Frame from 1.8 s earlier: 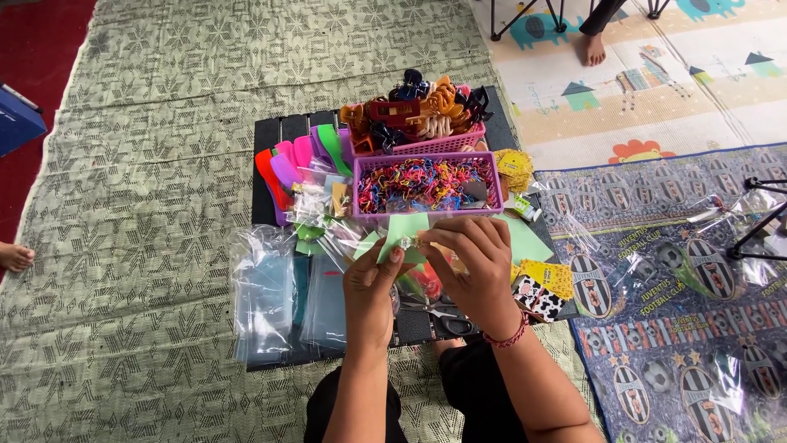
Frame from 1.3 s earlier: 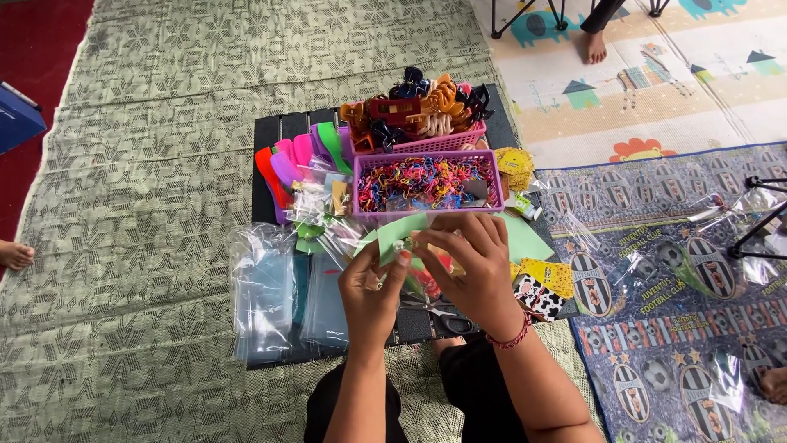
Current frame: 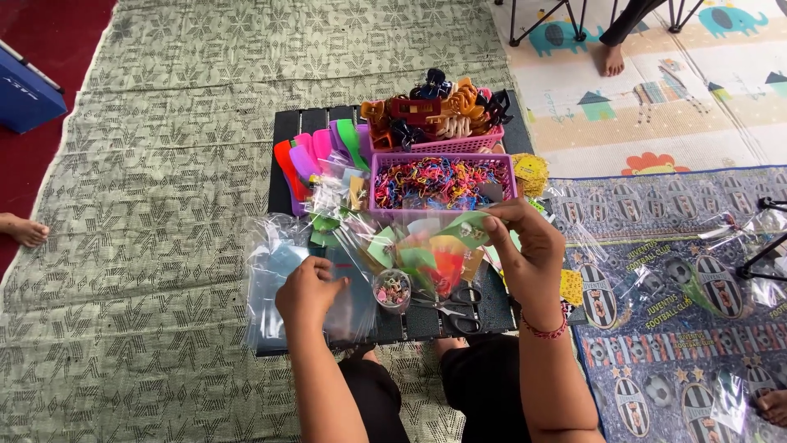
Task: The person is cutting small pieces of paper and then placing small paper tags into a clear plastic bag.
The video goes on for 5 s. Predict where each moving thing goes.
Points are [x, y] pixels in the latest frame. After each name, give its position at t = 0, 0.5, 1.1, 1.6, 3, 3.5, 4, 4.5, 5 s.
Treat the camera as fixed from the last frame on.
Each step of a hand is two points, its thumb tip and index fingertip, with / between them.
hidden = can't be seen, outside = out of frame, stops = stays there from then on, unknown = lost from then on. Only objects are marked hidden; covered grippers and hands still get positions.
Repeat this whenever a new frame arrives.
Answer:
green paper tag with small charms: [467, 229] [468, 230] [467, 230] [466, 230] [425, 281] [443, 277] [459, 337] [456, 322] [476, 263]
small clear plastic bag: [348, 295] [348, 296] [306, 246] [318, 201] [390, 244] [416, 256] [426, 358] [438, 334] [442, 263]
left hand: [348, 282]/[328, 273] [346, 278]/[326, 264] [307, 254]/[291, 236] [314, 247]/[306, 217] [398, 262]/[381, 248] [407, 259]/[341, 212] [430, 336]/[443, 294] [441, 330]/[441, 320] [417, 273]/[424, 257]
right hand: [486, 214]/[476, 212] [486, 215]/[476, 212] [488, 218]/[480, 214] [486, 218]/[481, 211] [441, 258]/[431, 259] [452, 256]/[447, 255] [461, 317]/[447, 317] [456, 306]/[451, 303] [493, 242]/[490, 237]

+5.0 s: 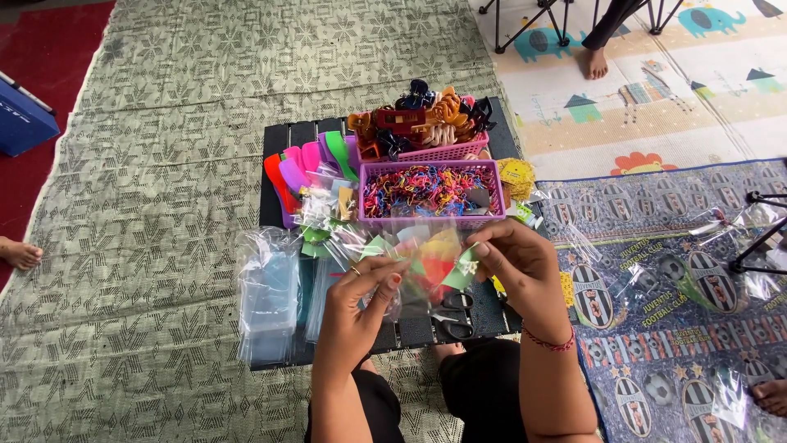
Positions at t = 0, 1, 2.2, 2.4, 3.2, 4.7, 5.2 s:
green paper tag with small charms: [462, 269] [452, 271] [451, 277] [443, 286] [434, 295] [420, 294] [417, 286]
small clear plastic bag: [425, 271] [432, 302] [435, 306] [435, 309] [435, 301] [420, 294] [416, 266]
left hand: [403, 282]/[411, 265] [431, 312]/[442, 296] [426, 316]/[432, 294] [430, 314]/[434, 301] [425, 285]/[431, 268] [429, 313]/[432, 277] [437, 298]/[428, 264]
right hand: [478, 248]/[475, 243] [471, 257]/[470, 249] [465, 264]/[465, 256] [452, 274]/[457, 266] [443, 290]/[449, 280] [451, 302]/[449, 296] [433, 278]/[434, 270]

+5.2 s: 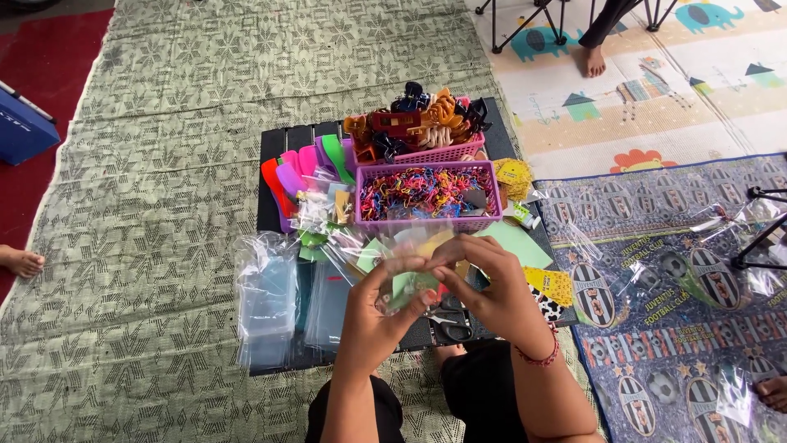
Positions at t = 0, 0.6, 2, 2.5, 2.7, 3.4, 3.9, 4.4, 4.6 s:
green paper tag with small charms: [413, 288] [419, 280] [483, 228] [423, 253] stops
small clear plastic bag: [412, 268] [419, 258] [482, 218] [420, 246] stops
left hand: [434, 300]/[426, 266] [399, 277]/[401, 268] [365, 268]/[362, 255] [366, 269]/[363, 255] [365, 268]/[361, 254] [359, 267]/[358, 260] [285, 315]/[307, 339] [273, 329]/[273, 348] [281, 313]/[278, 324]
right hand: [431, 280]/[431, 272] [435, 275]/[434, 268] [506, 221]/[528, 183] [440, 248]/[446, 208] [443, 242]/[444, 220] [461, 228]/[465, 201] [468, 221]/[468, 201] [488, 217]/[485, 196] [489, 216]/[488, 201]

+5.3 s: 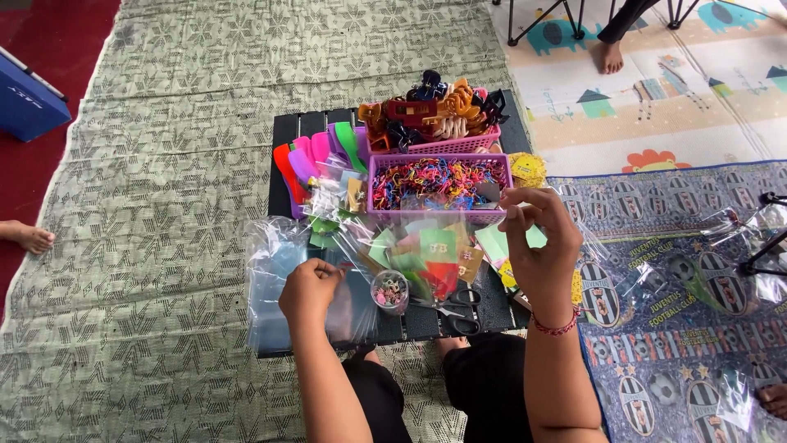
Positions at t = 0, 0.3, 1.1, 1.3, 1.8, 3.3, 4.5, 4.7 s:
green and pink paper piece: [492, 242] [492, 242] [493, 239] [492, 238] [502, 235] [444, 255] [448, 262] [451, 268]
left hand: [337, 275]/[332, 279] [343, 276]/[329, 272] [324, 256]/[315, 253] [323, 254]/[314, 252] [322, 248]/[315, 249] [433, 275]/[427, 275] [430, 275]/[426, 260] [438, 281]/[434, 266]
right hand: [514, 206]/[504, 195] [532, 202]/[523, 193] [494, 250]/[508, 229] [493, 249]/[508, 231] [524, 239]/[521, 238] [463, 264]/[471, 238] [456, 253]/[451, 233] [450, 259]/[440, 242]

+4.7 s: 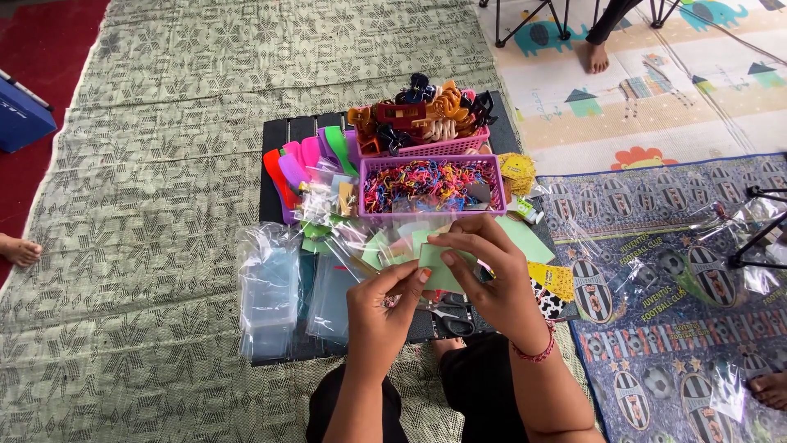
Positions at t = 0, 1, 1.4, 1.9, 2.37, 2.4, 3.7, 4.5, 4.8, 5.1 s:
green and pink paper piece: [443, 267] [427, 254] [430, 260] [427, 274] [427, 268] [427, 268] [391, 251] [396, 255] [391, 253] [386, 256]
black-handled scissors: [448, 317] [448, 317] [448, 317] [448, 317] [448, 317] [448, 317] [448, 317] [457, 324] [467, 330] [475, 352]
left hand: [430, 281]/[426, 266] [410, 268]/[411, 260] [421, 273]/[418, 269] [421, 296]/[419, 268] [432, 293]/[421, 257] [434, 287]/[420, 256] [390, 261]/[385, 246] [398, 271]/[393, 254] [395, 272]/[387, 253] [388, 272]/[374, 243]
right hand: [442, 259]/[431, 242] [441, 261]/[438, 228] [444, 265]/[439, 245] [458, 283]/[430, 269] [446, 271]/[436, 248] [445, 272]/[436, 245] [464, 278]/[456, 274] [464, 334]/[469, 308] [483, 349]/[484, 330] [480, 375]/[486, 345]

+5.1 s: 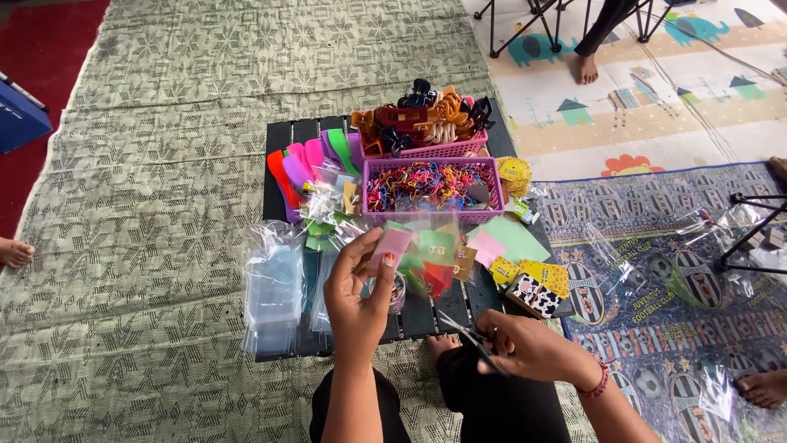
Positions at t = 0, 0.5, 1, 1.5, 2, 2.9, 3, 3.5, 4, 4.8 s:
green and pink paper piece: [391, 247] [442, 272] [442, 276] [439, 279] [438, 278] [442, 275] stops
black-handled scissors: [475, 342] [473, 321] [473, 325] [468, 323] [466, 320] [466, 320] [466, 325] [466, 327] [466, 326] [463, 319]
left hand: [393, 263]/[380, 235] [438, 287]/[441, 255] [433, 294]/[433, 268] [433, 294]/[433, 268] [433, 296]/[432, 269] [434, 299]/[434, 268] [436, 297]/[437, 269] [437, 296]/[439, 268] [436, 294]/[435, 267] [436, 293]/[427, 261]
right hand: [479, 367]/[484, 339] [460, 347]/[461, 310] [459, 349]/[462, 317] [457, 350]/[465, 324] [457, 345]/[464, 327] [456, 341]/[465, 323] [453, 346]/[459, 325] [451, 353]/[462, 327] [452, 351]/[464, 328] [455, 341]/[468, 327]

